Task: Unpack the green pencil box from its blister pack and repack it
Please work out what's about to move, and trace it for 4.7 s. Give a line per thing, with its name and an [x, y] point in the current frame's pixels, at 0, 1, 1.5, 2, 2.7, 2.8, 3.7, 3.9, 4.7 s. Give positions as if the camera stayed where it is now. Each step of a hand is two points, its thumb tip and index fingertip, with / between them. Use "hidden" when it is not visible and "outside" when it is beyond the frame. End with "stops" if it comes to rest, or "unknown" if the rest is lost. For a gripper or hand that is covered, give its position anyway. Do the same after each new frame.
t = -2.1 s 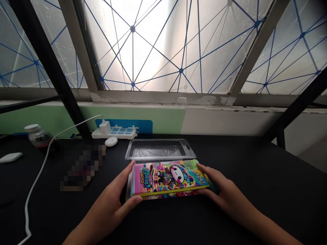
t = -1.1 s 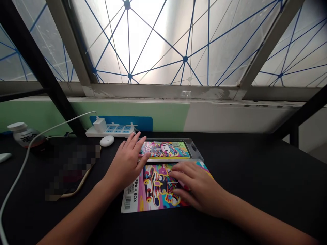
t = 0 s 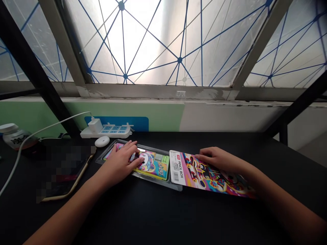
green pencil box with cartoon lids: [141, 162] [140, 163] [140, 162] [150, 164] [158, 164] [153, 164] hidden hidden [156, 161]
colorful printed backing card: [211, 174] [213, 172] [211, 171] [196, 172] [208, 171] [201, 169] [170, 165] [168, 166] [155, 169]
clear plastic blister tray: [141, 164] [139, 165] [141, 165] [147, 166] [152, 170] [145, 170] hidden hidden [151, 159]
left hand: [143, 158]/[140, 156] [142, 159]/[142, 153] [143, 160]/[143, 151] [155, 164]/[154, 157] [130, 140]/[136, 139] [130, 141]/[135, 139] [134, 151]/[129, 140] [133, 149]/[128, 141] [118, 134]/[126, 138]
right hand: [195, 157]/[205, 163] [200, 156]/[209, 163] [198, 152]/[203, 157] [187, 151]/[195, 161] [195, 162]/[192, 151] [188, 161]/[186, 150] [195, 158]/[191, 153] [193, 161]/[190, 155] [194, 164]/[202, 166]

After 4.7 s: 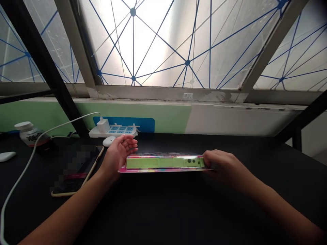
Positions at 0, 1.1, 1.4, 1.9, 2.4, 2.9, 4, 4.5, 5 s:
green pencil box with cartoon lids: [165, 162] [169, 161] [171, 160] [159, 162] [148, 163] [158, 162] [168, 155] [165, 154] [165, 155]
colorful printed backing card: [165, 170] [175, 147] [173, 155] [173, 162] [186, 162] [207, 166] [170, 198] [171, 191] [167, 187]
clear plastic blister tray: [165, 160] [171, 161] [170, 161] [159, 164] [148, 167] [158, 164] [171, 156] [167, 154] [168, 155]
left hand: [127, 134]/[134, 138] [153, 160]/[148, 134] [147, 161]/[149, 154] [163, 176]/[157, 154] [160, 173]/[154, 148] [158, 169]/[154, 149] [158, 156]/[159, 145] [155, 155]/[155, 145] [155, 155]/[155, 145]
right hand: [203, 167]/[211, 169] [196, 163]/[198, 142] [195, 167]/[193, 157] [183, 183]/[175, 159] [198, 173]/[191, 156] [192, 173]/[179, 158] [136, 213]/[137, 179] [137, 215]/[140, 181] [147, 208]/[145, 189]

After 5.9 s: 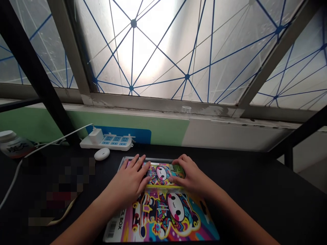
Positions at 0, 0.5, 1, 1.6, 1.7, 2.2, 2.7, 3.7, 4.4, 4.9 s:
green pencil box with cartoon lids: [159, 174] [158, 175] [158, 172] [169, 228] [159, 233] [156, 227] [164, 232] [155, 223] [154, 220] [158, 221]
left hand: [149, 176]/[151, 163] [150, 177]/[151, 162] [146, 173]/[146, 153] [127, 226]/[143, 218] [124, 236]/[136, 220] [122, 237]/[124, 195] [122, 239]/[116, 192] [126, 234]/[124, 195] [122, 230]/[119, 191] [120, 236]/[123, 194]
right hand: [170, 178]/[172, 166] [170, 177]/[175, 169] [171, 172]/[176, 172] [209, 234]/[199, 225] outside/[193, 240] outside/[189, 214] [207, 223]/[197, 209] [173, 212]/[171, 203] [162, 199]/[163, 198] outside/[189, 224]

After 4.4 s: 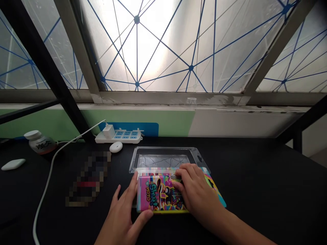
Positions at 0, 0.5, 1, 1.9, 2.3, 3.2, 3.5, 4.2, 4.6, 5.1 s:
green pencil box with cartoon lids: [171, 195] [174, 197] [175, 193] [169, 159] [169, 159] [155, 160] [155, 161] [153, 162] [154, 163] [158, 164]
colorful printed backing card: [171, 173] [171, 173] [171, 173] [171, 173] [175, 187] [194, 208] [201, 200] [211, 168] [225, 168] [223, 170]
clear plastic blister tray: [168, 159] [168, 159] [168, 159] [168, 159] [168, 159] [155, 161] [154, 161] [152, 165] [152, 165] [156, 166]
left hand: [145, 204]/[138, 174] [143, 209]/[141, 177] [143, 202]/[134, 170] [151, 164]/[144, 150] [164, 159]/[163, 147] [159, 161]/[157, 148] [159, 162]/[157, 149] [158, 166]/[160, 152] [158, 166]/[160, 152] [165, 168]/[164, 153]
right hand: [177, 178]/[177, 178] [212, 237]/[202, 198] [214, 207]/[210, 183] [193, 168]/[188, 155] [189, 192]/[180, 181] [196, 182]/[203, 183] [199, 173]/[205, 172] [196, 157]/[197, 158] [208, 157]/[209, 157] [206, 157]/[207, 158]

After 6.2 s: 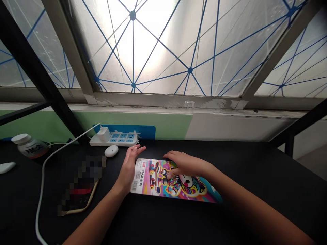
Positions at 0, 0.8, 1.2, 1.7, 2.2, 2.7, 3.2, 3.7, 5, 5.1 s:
green pencil box with cartoon lids: hidden hidden hidden [172, 167] [167, 186] [167, 181] [165, 182] hidden [147, 183] [150, 182]
colorful printed backing card: [175, 180] [173, 178] [179, 176] [172, 174] [171, 204] [172, 197] [165, 165] [161, 190] [195, 188] [198, 191]
clear plastic blister tray: hidden hidden hidden [172, 164] [169, 188] [168, 185] [167, 180] hidden [143, 184] [147, 182]
left hand: [133, 146]/[140, 146] [142, 158]/[138, 151] [149, 161]/[147, 155] [138, 165]/[133, 169] [132, 207]/[129, 179] [144, 185]/[137, 164] [134, 190]/[130, 171] [103, 192]/[104, 189] [173, 207]/[165, 172] [172, 208]/[164, 172]
right hand: [168, 179]/[164, 157] [203, 174]/[198, 167] [198, 162]/[202, 160] [206, 173]/[215, 173] [203, 218]/[199, 185] [199, 199]/[189, 169] [201, 192]/[202, 169] [201, 209]/[191, 193] [163, 216]/[158, 182] [174, 212]/[166, 185]

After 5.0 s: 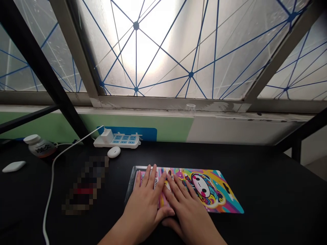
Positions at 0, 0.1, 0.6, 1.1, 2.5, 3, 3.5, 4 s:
green pencil box with cartoon lids: [148, 184] [151, 183] [157, 174] [164, 162] [161, 160] [167, 204] [169, 203] [175, 203]
colorful printed backing card: [195, 190] [198, 193] [254, 199] [169, 199] [165, 179] stops
clear plastic blister tray: [143, 184] [147, 182] [164, 175] [171, 165] [161, 161] stops
left hand: [173, 208]/[166, 173] [172, 209]/[164, 173] [155, 182]/[151, 163] [160, 165]/[156, 153] [145, 160]/[146, 147] [141, 212]/[146, 196] [143, 218]/[139, 183] [144, 211]/[139, 187]
right hand: [164, 217]/[158, 183] [174, 214]/[166, 186] [250, 204]/[228, 183] [147, 223]/[146, 195] [180, 164]/[176, 158] [204, 212]/[193, 204] [200, 210]/[191, 190] [209, 197]/[199, 186]

